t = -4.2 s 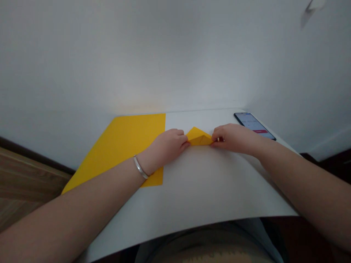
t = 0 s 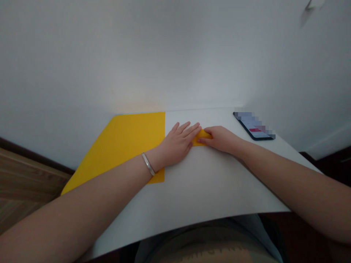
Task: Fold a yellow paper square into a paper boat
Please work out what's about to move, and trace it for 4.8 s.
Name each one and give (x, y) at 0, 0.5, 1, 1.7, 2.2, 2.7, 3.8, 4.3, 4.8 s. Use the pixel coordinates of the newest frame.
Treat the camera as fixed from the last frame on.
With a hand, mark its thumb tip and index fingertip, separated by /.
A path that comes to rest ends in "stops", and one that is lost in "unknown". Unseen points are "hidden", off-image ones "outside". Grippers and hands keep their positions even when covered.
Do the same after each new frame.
left hand: (192, 141)/(201, 128) (193, 145)/(200, 134) (195, 150)/(203, 139) (194, 154)/(204, 146) (194, 154)/(204, 146) (196, 154)/(199, 137) (191, 153)/(202, 144) (180, 152)/(179, 150) (178, 144)/(175, 145)
right hand: (199, 140)/(204, 141) (205, 142)/(212, 142) (209, 144)/(218, 145) (216, 147)/(226, 145) (218, 145)/(223, 145) (207, 146)/(215, 144) (203, 146)/(214, 145) (213, 147)/(223, 145) (214, 146)/(220, 143)

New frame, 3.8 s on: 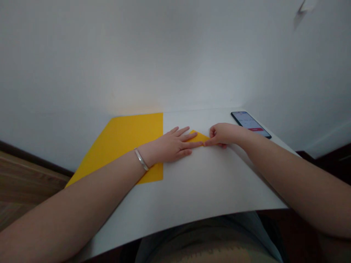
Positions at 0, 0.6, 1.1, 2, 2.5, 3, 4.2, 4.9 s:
folded yellow paper boat: (198, 138) (194, 140) (194, 138) (191, 129) (189, 131) (193, 125) (191, 126) (191, 131)
left hand: (191, 152)/(202, 143) (181, 150)/(180, 149) (178, 143)/(176, 144) (181, 139)/(185, 132) (181, 133)/(185, 118) (185, 128)/(178, 108) (193, 136)/(192, 113) (184, 135)/(186, 116)
right hand: (203, 145)/(213, 144) (213, 146)/(222, 144) (213, 145)/(220, 142) (202, 140)/(203, 135) (201, 135)/(200, 130) (192, 135)/(191, 121) (197, 132)/(189, 113) (202, 128)/(193, 121)

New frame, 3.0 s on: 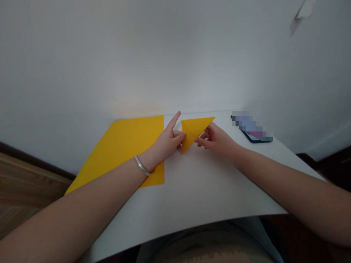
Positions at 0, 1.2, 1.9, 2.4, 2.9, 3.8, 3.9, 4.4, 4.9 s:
folded yellow paper boat: (194, 131) (192, 133) (192, 137) (191, 137) (191, 137) (191, 139) (191, 141) (194, 143) (193, 144)
left hand: (187, 134)/(179, 114) (194, 142)/(193, 119) (185, 140)/(187, 122) (187, 144)/(188, 121) (190, 136)/(188, 122) (192, 143)/(187, 121) (189, 139)/(189, 124) (188, 143)/(191, 134) (190, 143)/(194, 136)
right hand: (193, 141)/(192, 128) (198, 138)/(190, 120) (203, 134)/(194, 127) (205, 135)/(194, 131) (200, 141)/(191, 135) (198, 141)/(191, 131) (198, 140)/(192, 133) (200, 138)/(194, 136) (199, 141)/(193, 139)

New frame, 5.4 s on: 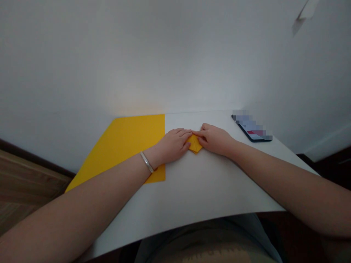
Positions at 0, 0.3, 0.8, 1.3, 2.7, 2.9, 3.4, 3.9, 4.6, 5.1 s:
folded yellow paper boat: (194, 143) (194, 143) (193, 141) (193, 138) (190, 145) (189, 144) (190, 142) (191, 141) (197, 131) (195, 137)
left hand: (190, 142)/(194, 134) (189, 143)/(191, 134) (189, 143)/(189, 135) (188, 141)/(193, 136) (186, 129)/(189, 133) (185, 129)/(187, 132) (184, 127)/(185, 130) (188, 131)/(183, 136) (191, 132)/(193, 129) (195, 143)/(193, 144)
right hand: (198, 138)/(192, 135) (204, 142)/(200, 142) (201, 141)/(206, 143) (202, 143)/(196, 145) (198, 136)/(197, 140) (198, 136)/(197, 140) (197, 135)/(196, 137) (198, 134)/(199, 136) (201, 132)/(198, 130) (199, 141)/(197, 142)

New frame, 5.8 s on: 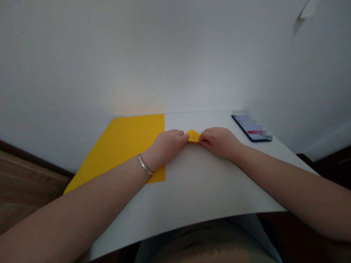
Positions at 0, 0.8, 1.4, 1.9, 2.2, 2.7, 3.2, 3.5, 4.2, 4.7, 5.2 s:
folded yellow paper boat: (194, 137) (194, 134) (191, 136) (190, 129) (192, 128) (191, 129) (191, 131) (192, 129) (191, 127) (191, 129) (191, 124)
left hand: (186, 142)/(183, 143) (181, 139)/(178, 139) (185, 129)/(184, 123) (185, 127)/(184, 122) (186, 128)/(187, 125) (190, 129)/(190, 128) (191, 131)/(193, 129) (190, 130)/(190, 131) (178, 121)/(179, 120) (172, 117)/(169, 118) (164, 117)/(162, 118)
right hand: (200, 141)/(201, 143) (205, 138)/(206, 141) (202, 136)/(202, 139) (200, 136)/(199, 138) (200, 126)/(200, 121) (195, 128)/(193, 127) (192, 131)/(195, 131) (193, 130)/(194, 132) (203, 121)/(203, 121) (209, 115)/(212, 117) (216, 114)/(218, 117)

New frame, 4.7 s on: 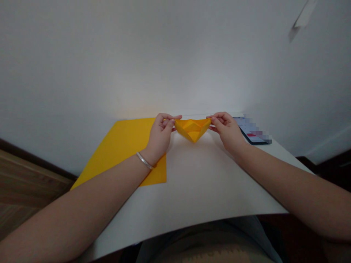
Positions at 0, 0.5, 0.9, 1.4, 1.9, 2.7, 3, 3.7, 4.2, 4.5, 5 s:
folded yellow paper boat: (193, 130) (193, 126) (193, 127) (194, 133) (193, 139) (193, 139) (191, 141) (192, 143) (195, 143) stops
left hand: (176, 119)/(173, 120) (168, 119)/(166, 120) (166, 121)/(164, 121) (169, 129)/(169, 128) (170, 136)/(168, 136) (170, 135)/(175, 131) (175, 136)/(180, 137) (190, 139)/(190, 137) (192, 146)/(190, 137) stops
right hand: (211, 118)/(213, 119) (217, 116)/(218, 119) (217, 118)/(216, 120) (215, 128)/(216, 129) (215, 136)/(216, 137) (214, 134)/(206, 134) (203, 139)/(197, 141) (195, 142)/(193, 140) (194, 147)/(192, 139) (193, 149)/(192, 140) (195, 150)/(197, 141)

